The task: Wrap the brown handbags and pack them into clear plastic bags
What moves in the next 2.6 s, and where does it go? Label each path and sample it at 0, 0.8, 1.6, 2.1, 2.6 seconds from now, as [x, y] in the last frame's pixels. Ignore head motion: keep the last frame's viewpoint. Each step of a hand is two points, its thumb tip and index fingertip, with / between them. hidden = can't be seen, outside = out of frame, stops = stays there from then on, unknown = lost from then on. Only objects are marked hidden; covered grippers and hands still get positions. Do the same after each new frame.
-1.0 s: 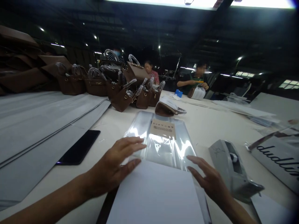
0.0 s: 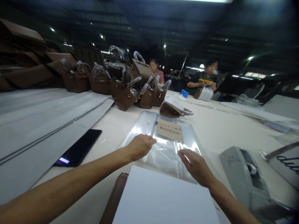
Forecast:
left hand: [151, 144]/[155, 145] [130, 132]/[131, 132] [134, 138]/[133, 139] [135, 141]/[135, 143] [144, 142]/[147, 144]
right hand: [180, 155]/[177, 153] [207, 174]/[210, 173] [200, 177]/[202, 183] [210, 177]/[212, 178] [205, 171]/[201, 186]

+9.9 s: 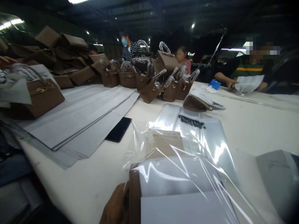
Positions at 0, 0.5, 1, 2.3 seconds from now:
brown handbag with white wrap: hidden outside outside [173, 202]
white cardboard sheet: hidden outside outside [185, 201]
clear plastic bag with logo: hidden [181, 196] [169, 193] [174, 180]
small tan printed card: hidden [163, 148] [158, 147] [156, 140]

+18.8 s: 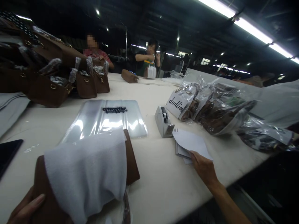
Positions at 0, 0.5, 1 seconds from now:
brown handbag with white wrap: hidden [107, 174] [113, 158]
white cardboard sheet: [192, 144] [164, 134] [142, 125]

